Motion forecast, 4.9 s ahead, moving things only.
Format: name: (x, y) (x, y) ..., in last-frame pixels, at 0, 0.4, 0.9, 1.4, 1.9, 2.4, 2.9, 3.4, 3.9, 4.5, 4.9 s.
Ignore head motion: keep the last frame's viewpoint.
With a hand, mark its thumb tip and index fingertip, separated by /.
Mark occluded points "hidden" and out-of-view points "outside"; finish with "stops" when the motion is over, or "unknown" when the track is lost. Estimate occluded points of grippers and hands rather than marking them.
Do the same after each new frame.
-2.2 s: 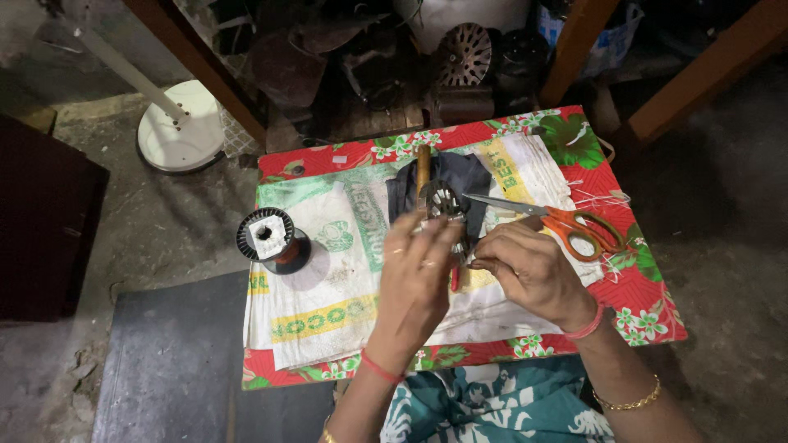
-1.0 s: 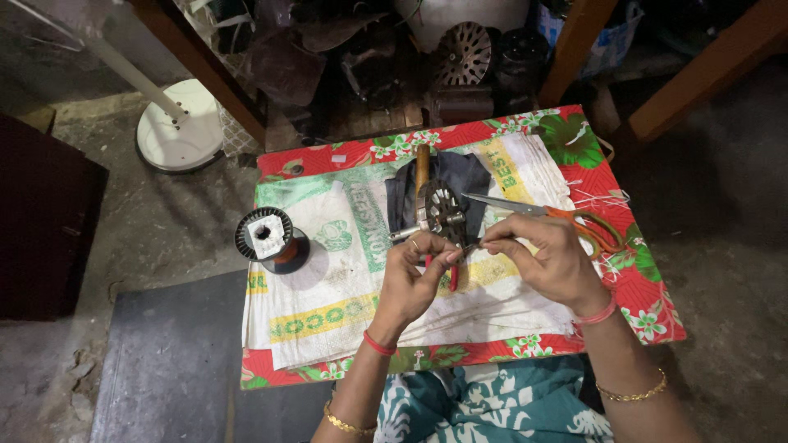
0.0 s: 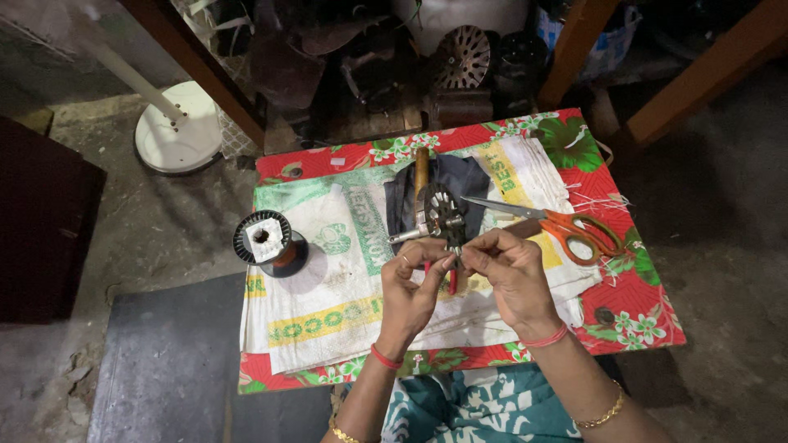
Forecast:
right hand: (470, 254)/(469, 250) (472, 252)/(473, 248) (473, 250)/(474, 248) (475, 250)/(476, 247) (498, 241)/(484, 229) (482, 255)/(485, 250) (481, 249)/(475, 236) (478, 257)/(471, 245) (472, 255)/(482, 253) (484, 259)/(467, 239) (471, 256)/(479, 263)

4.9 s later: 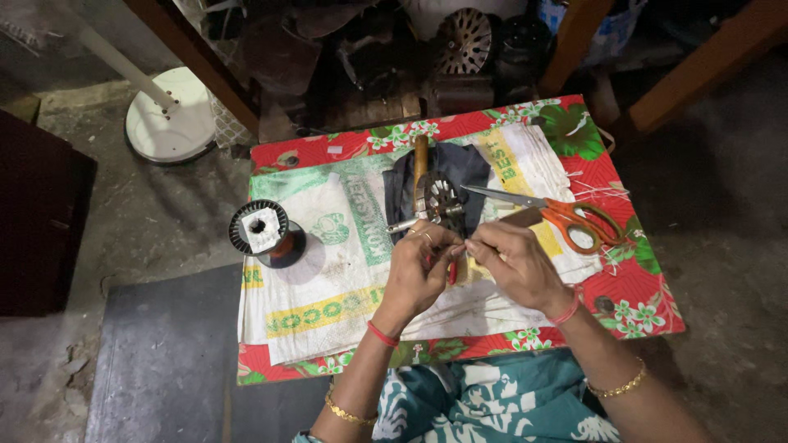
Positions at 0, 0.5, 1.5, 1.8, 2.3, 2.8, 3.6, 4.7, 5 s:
right hand: (472, 246)/(480, 254) (480, 241)/(472, 244) (482, 242)/(482, 250) (478, 248)/(468, 238) (479, 254)/(485, 252) (475, 245)/(466, 233) (479, 236)/(470, 236) (481, 233)/(472, 229) (480, 239)/(475, 228)

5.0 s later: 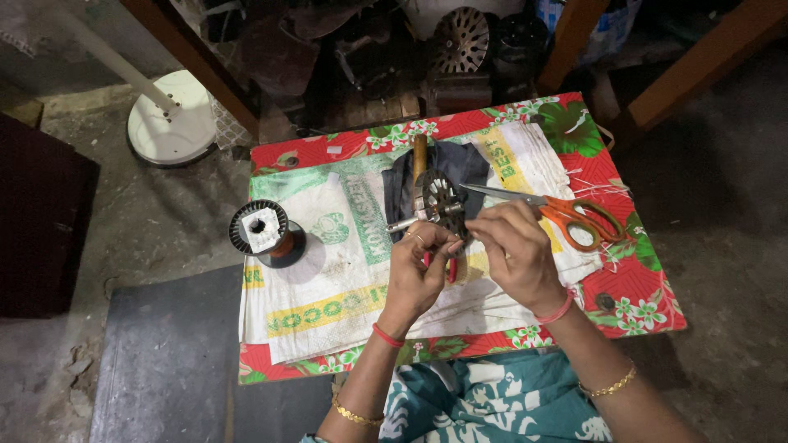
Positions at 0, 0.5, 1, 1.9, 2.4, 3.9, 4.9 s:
thin copper wire strand: (467, 236) (468, 240) (463, 241) (399, 232) (419, 242) (409, 225) (399, 205)
left hand: (454, 244)/(453, 245) (453, 242)/(450, 244) (453, 243)/(450, 245) (384, 230)/(391, 232) (414, 250)/(419, 253) (379, 226)/(383, 227) (402, 215)/(399, 207)
right hand: (477, 234)/(472, 224) (478, 234)/(486, 249) (492, 236)/(497, 201) (438, 243)/(438, 203) (426, 246)/(426, 226) (448, 222)/(447, 216) (403, 199)/(408, 183)

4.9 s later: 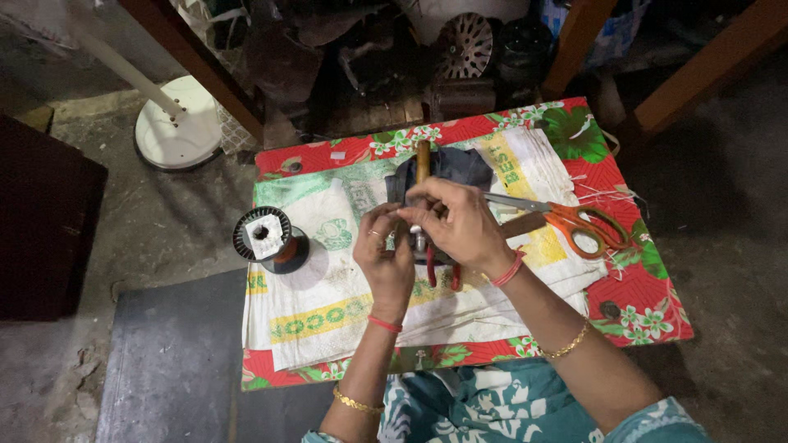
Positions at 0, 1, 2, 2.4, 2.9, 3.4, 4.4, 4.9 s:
thin copper wire strand: (399, 213) (429, 215) (433, 225) (425, 220) (441, 239) (420, 211) (422, 211) (419, 205)
left hand: (402, 223)/(399, 215) (405, 228)/(385, 201) (418, 238)/(415, 233) (411, 225)/(411, 231) (440, 255)/(442, 260) (401, 215)/(407, 211) (411, 216)/(418, 219) (406, 212)/(413, 223)
right hand: (403, 208)/(408, 191) (450, 213)/(446, 203) (455, 214)/(450, 207) (460, 218)/(441, 213) (465, 215)/(447, 209) (455, 213)/(445, 208) (439, 208)/(440, 198) (437, 202)/(437, 194)

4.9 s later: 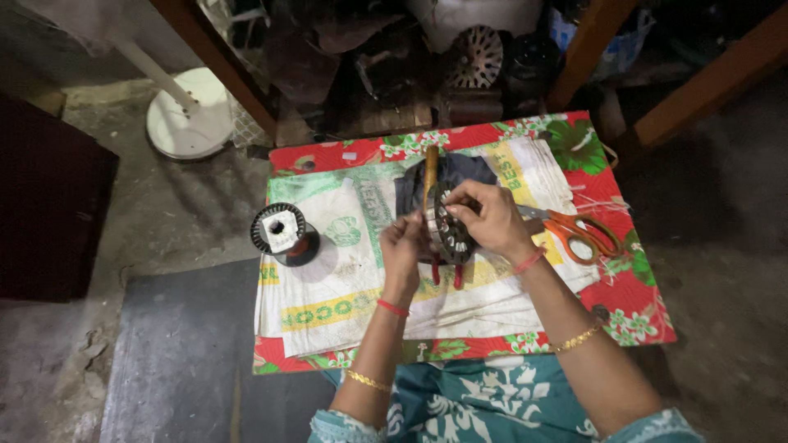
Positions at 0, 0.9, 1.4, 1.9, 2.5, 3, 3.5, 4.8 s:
thin copper wire strand: (432, 213) (436, 219) (459, 224) (484, 242) (482, 244) (465, 239) (437, 231) (440, 213)
left hand: (419, 219)/(425, 229) (423, 230)/(428, 224) (411, 227)/(415, 223) (478, 258)/(480, 227) (471, 257)/(477, 251) (455, 247)/(455, 245) (422, 237)/(421, 238) (417, 221)/(418, 220)
right hand: (451, 211)/(450, 204) (455, 221)/(453, 214) (474, 230)/(469, 225) (486, 250)/(480, 249) (496, 246)/(485, 243) (479, 225)/(456, 228) (461, 235)/(450, 228) (454, 208)/(455, 214)

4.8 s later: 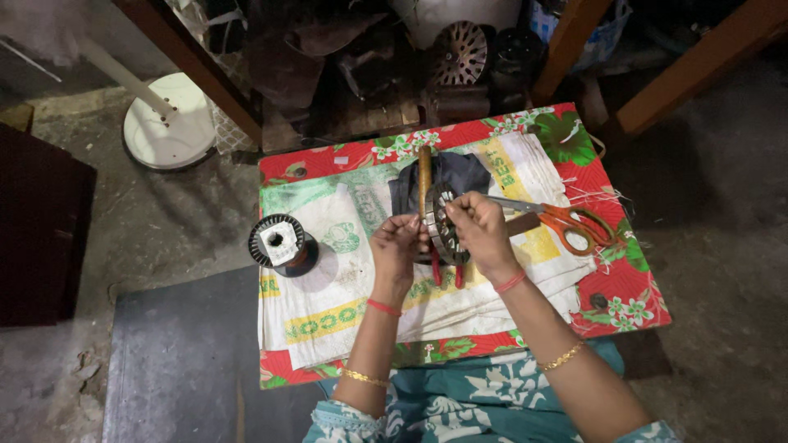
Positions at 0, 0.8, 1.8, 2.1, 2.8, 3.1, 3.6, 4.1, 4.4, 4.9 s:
black spool of copper wire with white label: (282, 245) (282, 245) (282, 245) (282, 245) (315, 262) (317, 272) stops
thin copper wire strand: (437, 213) (486, 232) (477, 251) (484, 248) (484, 242) (480, 244) stops
left hand: (414, 222)/(415, 221) (421, 222)/(421, 217) (441, 297)/(427, 298) (380, 293)/(367, 297) (348, 311)/(332, 300) (316, 235)/(287, 246) (386, 342)/(368, 346) (442, 320)/(408, 307) (510, 403)/(510, 396) (391, 321)/(383, 302)
right hand: (452, 207)/(453, 213) (496, 230)/(500, 240) (486, 250)/(488, 257) stops

